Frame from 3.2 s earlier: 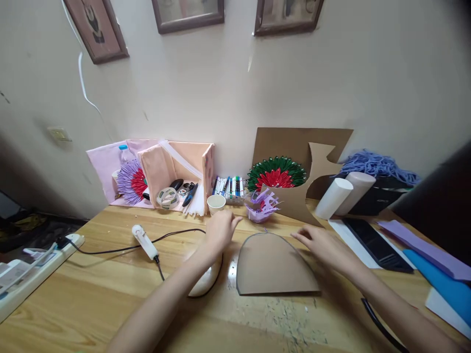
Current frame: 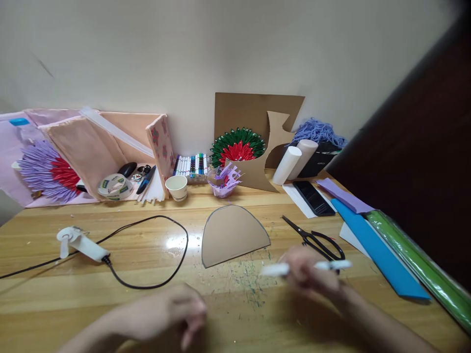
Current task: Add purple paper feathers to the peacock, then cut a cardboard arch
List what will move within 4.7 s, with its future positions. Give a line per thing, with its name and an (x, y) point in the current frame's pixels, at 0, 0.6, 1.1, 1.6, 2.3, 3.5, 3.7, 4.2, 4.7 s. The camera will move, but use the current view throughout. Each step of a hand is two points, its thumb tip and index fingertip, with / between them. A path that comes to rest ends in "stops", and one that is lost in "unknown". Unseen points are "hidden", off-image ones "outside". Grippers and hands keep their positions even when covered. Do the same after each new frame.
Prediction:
arch-shaped cardboard piece: (233, 235) (237, 238) (245, 207) (239, 207) (243, 202) stops
white marker pen: hidden (276, 231) (285, 210) (272, 216) (244, 213) (237, 218) (237, 220) (236, 224) (235, 228)
left hand: (211, 304)/(196, 336) (215, 263)/(205, 239) (214, 219)/(210, 226) (214, 219)/(210, 227) (213, 220)/(210, 228) stops

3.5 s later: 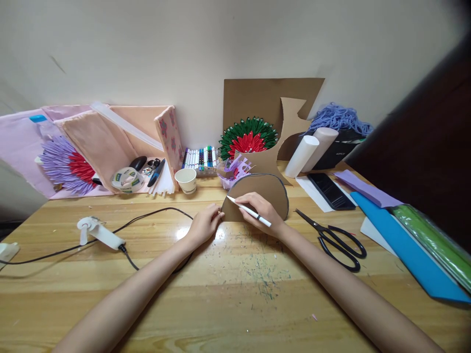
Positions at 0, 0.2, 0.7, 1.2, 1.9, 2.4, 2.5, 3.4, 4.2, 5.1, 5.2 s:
white marker pen: (249, 211) (248, 213) (247, 217) (246, 221) (249, 226) (250, 211) (250, 212) (246, 219) (250, 222) (314, 210) (312, 212)
left hand: (223, 214)/(223, 220) (223, 214)/(224, 220) (222, 214)/(223, 220) (221, 215)/(223, 220) (221, 215)/(223, 220) (221, 215)/(224, 220) (221, 215)/(224, 219) (221, 215)/(224, 220) (221, 215)/(223, 220) (226, 197)/(228, 205) (224, 187)/(231, 197)
right hand: (242, 211)/(236, 204) (241, 212)/(234, 207) (241, 217)/(233, 212) (240, 222)/(231, 217) (243, 228)/(237, 227) (243, 210)/(237, 205) (243, 211)/(236, 206) (240, 221)/(232, 217) (243, 224)/(238, 225) (291, 204)/(291, 207) (290, 205)/(293, 209)

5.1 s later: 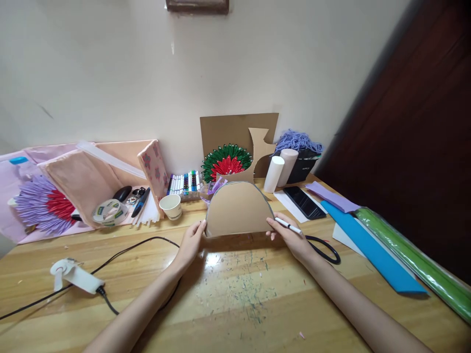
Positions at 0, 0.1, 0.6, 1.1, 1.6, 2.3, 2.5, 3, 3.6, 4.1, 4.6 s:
arch-shaped cardboard piece: (238, 210) (238, 211) (242, 208) (243, 210) (244, 212) (244, 236) stops
white marker pen: (286, 225) (285, 226) (289, 228) (290, 228) (293, 223) (295, 231) (256, 257) (243, 258) (246, 248) (240, 235) (239, 243)
left hand: (209, 221)/(212, 228) (206, 211)/(214, 220) (210, 201)/(219, 211) (213, 206)/(222, 211) (213, 209)/(220, 221) (225, 217)/(222, 228) (227, 222)/(226, 226) (228, 225)/(225, 229) (225, 221)/(225, 229) stops
right hand: (266, 221)/(268, 223) (265, 222)/(270, 225) (270, 221)/(276, 226) (273, 218)/(272, 219) (276, 217)/(276, 220) (279, 224)/(272, 219) (248, 251)/(239, 247) (231, 260)/(232, 261) (232, 251)/(233, 252) (230, 232)/(231, 230) (229, 240)/(229, 239)

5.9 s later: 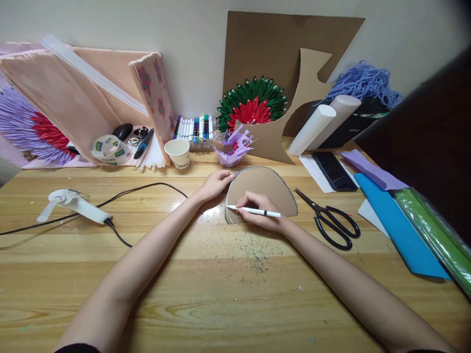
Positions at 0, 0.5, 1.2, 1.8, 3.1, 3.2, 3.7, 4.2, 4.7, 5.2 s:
arch-shaped cardboard piece: (261, 192) (261, 192) (261, 192) (270, 174) (265, 142) (258, 168) (253, 160) (268, 173) (270, 179) (263, 178)
white marker pen: (254, 211) (259, 213) (259, 211) (348, 156) (290, 208) stops
black scissors: (327, 217) (327, 217) (327, 217) (327, 217) (327, 217) (327, 217) (327, 215) (326, 200) (320, 207) (315, 205)
left hand: (239, 176)/(234, 184) (239, 176)/(234, 184) (239, 175)/(236, 183) (230, 143)/(233, 154) (241, 142)/(233, 146) (237, 140)/(231, 146) (227, 130)/(221, 139) (242, 144)/(236, 150) (249, 150)/(241, 156) (243, 147)/(235, 153)
right hand: (240, 211)/(242, 211) (244, 221)/(246, 220) (247, 215)/(252, 214) (310, 162)/(313, 167) (298, 203)/(287, 201) (313, 202)/(311, 196) (332, 217)/(336, 215) (362, 190)/(305, 199) (342, 202)/(301, 215) (336, 201)/(299, 210)

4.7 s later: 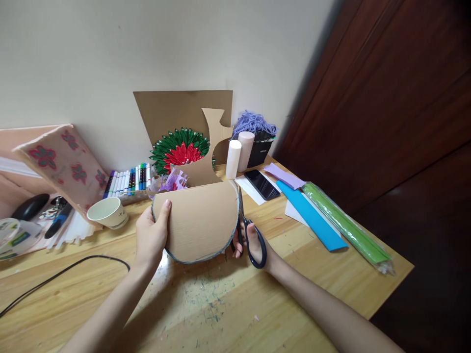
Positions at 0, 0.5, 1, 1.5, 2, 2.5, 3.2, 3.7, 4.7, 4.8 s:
arch-shaped cardboard piece: (197, 221) (193, 221) (186, 222) (184, 226) (182, 239) (214, 194) (170, 201) (172, 202) (176, 201) (179, 201)
black scissors: (247, 229) (243, 229) (242, 230) (238, 234) (248, 221) (261, 215) (253, 223) (259, 219) (266, 223) (266, 223)
left hand: (171, 201)/(172, 204) (166, 198)/(166, 202) (163, 196)/(161, 203) (163, 198)/(161, 202) (166, 203)/(164, 208) (179, 200)/(187, 202) (147, 205)/(149, 206) (143, 205)/(151, 206) (161, 223)/(163, 217) (162, 222)/(164, 218)
right hand: (251, 224)/(236, 242) (246, 225)/(234, 238) (240, 228)/(236, 239) (235, 233)/(232, 244) (243, 218)/(236, 230) (243, 214)/(246, 217) (238, 219)/(239, 223) (247, 211)/(245, 215) (233, 227)/(222, 225) (235, 225)/(222, 225)

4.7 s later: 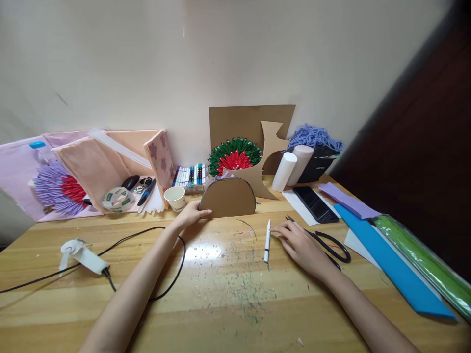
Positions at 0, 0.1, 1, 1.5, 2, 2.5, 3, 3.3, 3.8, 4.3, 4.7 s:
arch-shaped cardboard piece: (229, 198) (231, 199) (225, 223) (239, 241) (245, 243) (244, 242) (241, 244) (241, 245) (240, 244) (238, 249) (247, 225)
black scissors: (322, 243) (322, 243) (314, 243) (299, 246) (300, 248) (294, 247) (296, 242) (296, 247) (292, 247) (293, 247) (312, 232)
left hand: (214, 213)/(214, 209) (216, 213)/(216, 210) (214, 188)/(217, 196) (255, 205)/(242, 212) (267, 210)/(248, 214) (264, 209)/(244, 210) (263, 213)/(243, 212) (264, 214)/(244, 214) (262, 214)/(244, 215) (262, 220)/(245, 220) (251, 194)/(244, 199)
right hand: (281, 237)/(268, 231) (282, 236)/(268, 232) (315, 247)/(321, 244) (317, 237)/(277, 254) (313, 250)/(280, 264) (294, 251)/(283, 261) (312, 250)/(282, 261) (305, 251)/(284, 264) (286, 252)/(283, 262) (296, 252)/(287, 264) (294, 233)/(305, 244)

